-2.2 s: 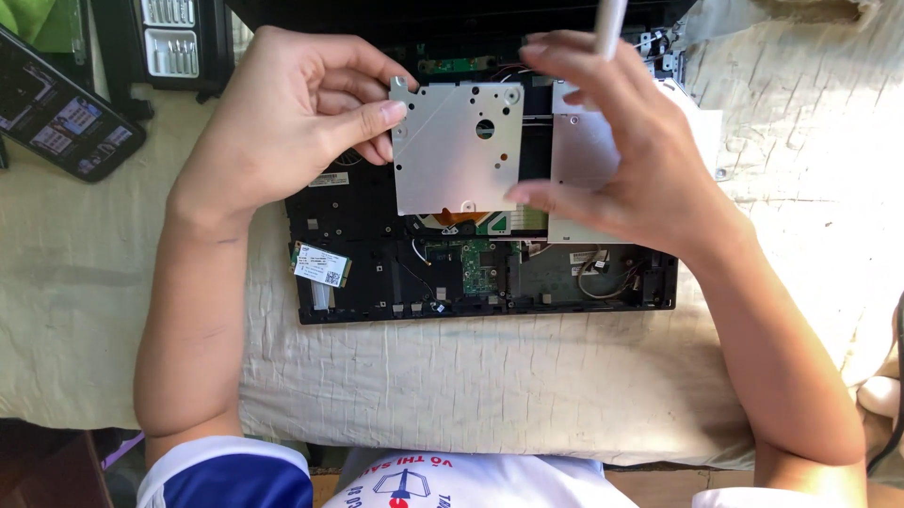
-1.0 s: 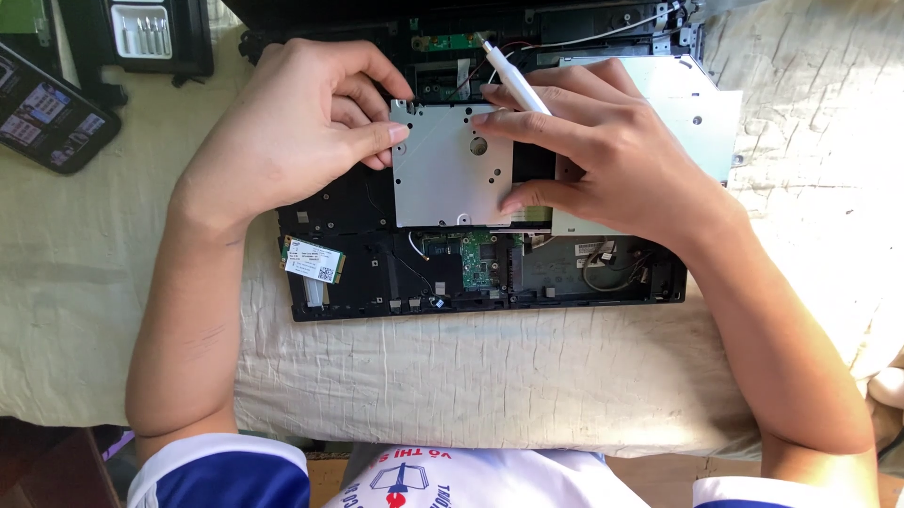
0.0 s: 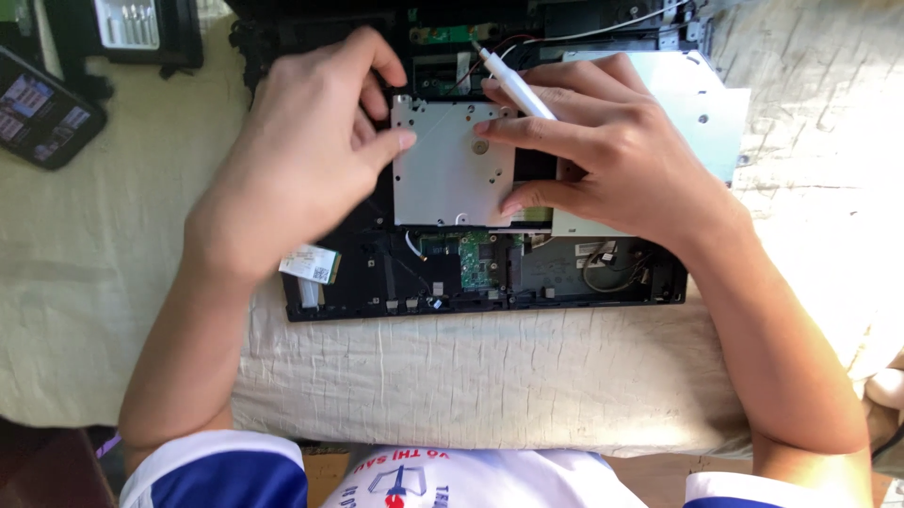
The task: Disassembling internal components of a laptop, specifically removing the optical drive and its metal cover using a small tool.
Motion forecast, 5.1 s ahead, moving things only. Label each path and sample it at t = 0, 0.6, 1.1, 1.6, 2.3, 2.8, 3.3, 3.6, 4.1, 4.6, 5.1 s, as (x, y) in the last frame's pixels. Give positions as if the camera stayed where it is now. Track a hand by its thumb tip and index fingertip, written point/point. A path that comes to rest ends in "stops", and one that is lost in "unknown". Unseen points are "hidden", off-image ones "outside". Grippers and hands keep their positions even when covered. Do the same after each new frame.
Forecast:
small square metal cover plate with holes: (453, 162) (455, 159) (454, 159) (456, 158) (467, 165) (467, 168) (465, 166) (462, 173) (462, 179) (461, 170) (460, 171)
white precision screwdriver: (516, 86) (523, 95) (526, 99) (528, 101) (665, 37) (656, 45) (678, 56) (756, 65) (776, 72) (736, 22) (705, 25)
left hand: (411, 141)/(401, 91) (445, 208)/(460, 175) (439, 211)/(460, 175) (444, 210)/(460, 172) (445, 207)/(470, 178) (448, 207)/(468, 178) (447, 208)/(470, 180) (452, 212)/(468, 184) (473, 230)/(470, 182) (471, 227)/(467, 185) (472, 231)/(465, 188)
right hand: (496, 211)/(485, 136) (493, 200)/(483, 136) (489, 190)/(487, 133) (489, 188)/(493, 133) (692, 56)/(640, 70) (715, 44)/(639, 31) (761, 63)/(653, 63) (813, 52)/(766, 52) (720, 33)/(762, 63) outside (672, 19)/(658, 23)

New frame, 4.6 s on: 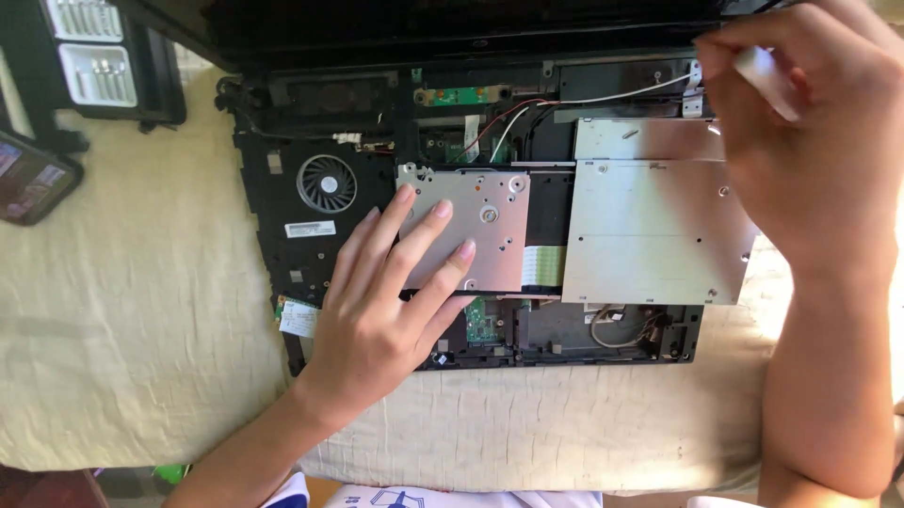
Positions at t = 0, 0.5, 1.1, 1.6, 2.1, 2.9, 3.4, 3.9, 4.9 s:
white precision screwdriver: (763, 79) (728, 79) (734, 83) (719, 85) (699, 89) (717, 71) (697, 77) (697, 78) (532, 303)
right hand: (717, 46)/(711, 50) (691, 67)/(677, 74) (690, 75)/(687, 87) (672, 75)/(687, 85) (694, 94)/(670, 85) (704, 69)/(680, 64) (714, 70)/(676, 66) (717, 79)/(685, 64) (500, 318)/(500, 318)

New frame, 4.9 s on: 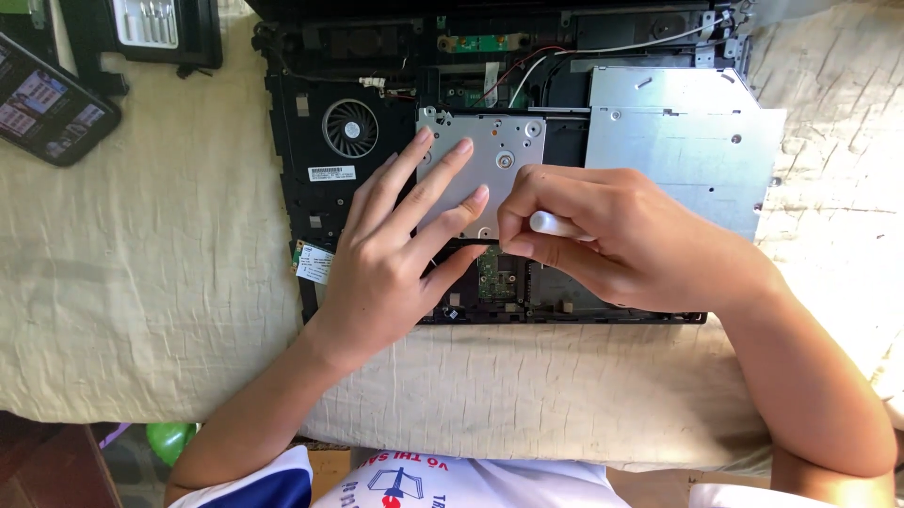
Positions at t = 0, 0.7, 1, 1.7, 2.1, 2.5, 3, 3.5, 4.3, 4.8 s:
white precision screwdriver: (548, 226) (494, 241) (524, 241) (631, 239) (546, 243) (532, 236) (525, 239) (486, 231) hidden hidden
left hand: (483, 235)/(484, 200) (480, 229)/(485, 190) (477, 222)/(487, 189) (486, 228)/(484, 194) (483, 234)/(484, 190) (480, 229)/(484, 190) (478, 226)/(485, 190) (475, 226)/(484, 188) stops
right hand: (517, 242)/(517, 242) (510, 217)/(493, 200) (491, 227)/(496, 219) (582, 201)/(585, 154) (500, 271)/(531, 242) (486, 248)/(518, 233) (480, 249)/(517, 233) (484, 232)/(507, 230) (461, 245)/(511, 248) (483, 232)/(508, 253)

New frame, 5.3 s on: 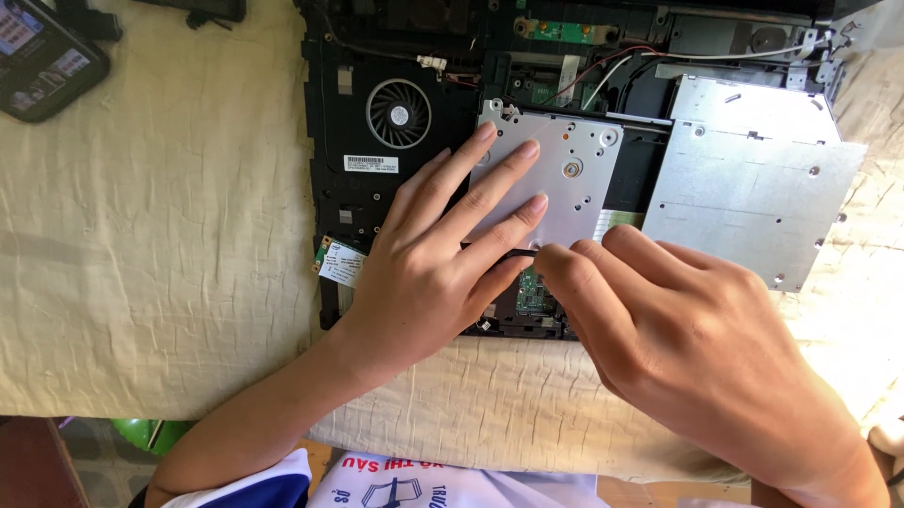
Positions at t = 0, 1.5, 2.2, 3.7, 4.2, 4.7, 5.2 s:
small square metal cover plate with holes: (544, 179) (544, 183) (554, 186) (563, 175) (556, 175) (555, 178) (563, 175)
white precision screwdriver: hidden (582, 277) (574, 273) hidden (564, 254) (584, 259) (603, 265)
left hand: (532, 246)/(541, 204) (543, 264)/(549, 204) (592, 275)/(568, 257) (571, 246)/(573, 263) (568, 257)/(595, 242) (563, 240)/(570, 256) (571, 239)/(596, 237)
right hand: (587, 266)/(560, 267) (541, 264)/(575, 247) (563, 311)/(568, 218) (591, 296)/(595, 291) (552, 238)/(618, 263) (518, 275)/(614, 300) (570, 234)/(629, 299)

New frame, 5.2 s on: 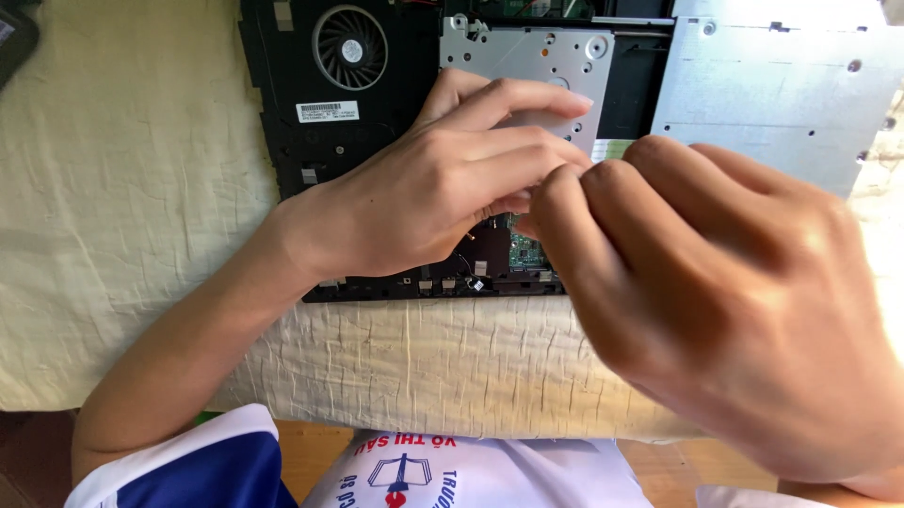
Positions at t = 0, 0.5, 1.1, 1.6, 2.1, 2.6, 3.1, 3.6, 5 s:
small square metal cover plate with holes: (525, 104) (534, 115) (534, 125) (536, 133) (535, 139) (524, 124) (524, 138) (525, 148) (593, 115)
white precision screwdriver: (580, 206) (603, 210) hidden hidden (605, 190) hidden hidden hidden outside
left hand: (540, 179)/(572, 176) (576, 209)/(582, 202) (483, 159)/(603, 76) (464, 185)/(609, 81) (456, 184)/(619, 98) (474, 184)/(606, 97) (471, 186)/(588, 99) (450, 190)/(598, 115) (591, 192)/(632, 71)
right hand: (536, 172)/(607, 240) (598, 180)/(635, 264) (612, 191)/(642, 255) (601, 226)/(620, 246) (586, 173)/(640, 259) (581, 144)/(613, 215) (625, 176)/(638, 255) (565, 174)/(622, 242) outside

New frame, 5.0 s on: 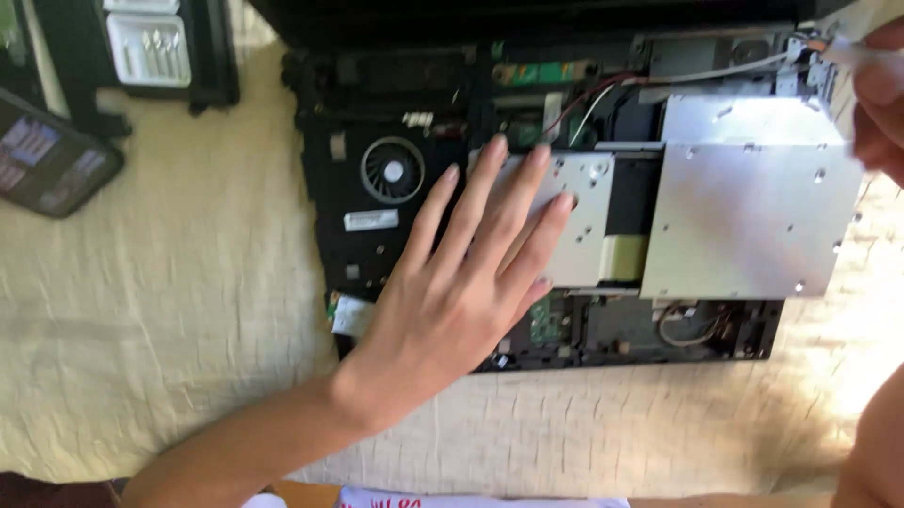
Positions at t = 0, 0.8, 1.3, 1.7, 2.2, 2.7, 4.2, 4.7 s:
small square metal cover plate with holes: (545, 219) (512, 218) (509, 224) stops
white precision screwdriver: (862, 56) (841, 24) (729, 44) (708, 34) (717, 27) (728, 20) (811, 34) (666, 152)
left hand: (556, 275)/(568, 191) (541, 276)/(548, 202) (487, 252)/(556, 220) (465, 257)/(562, 233) (481, 259)/(558, 235) (493, 262)/(556, 238) stops
right hand: (861, 65)/(856, 67) (765, 13)/(797, 13) (754, 14)/(755, 35) (736, 17)/(784, 92) (777, 27)/(768, 68) outside/(790, 63) outside/(757, 50) (599, 140)/(635, 156)

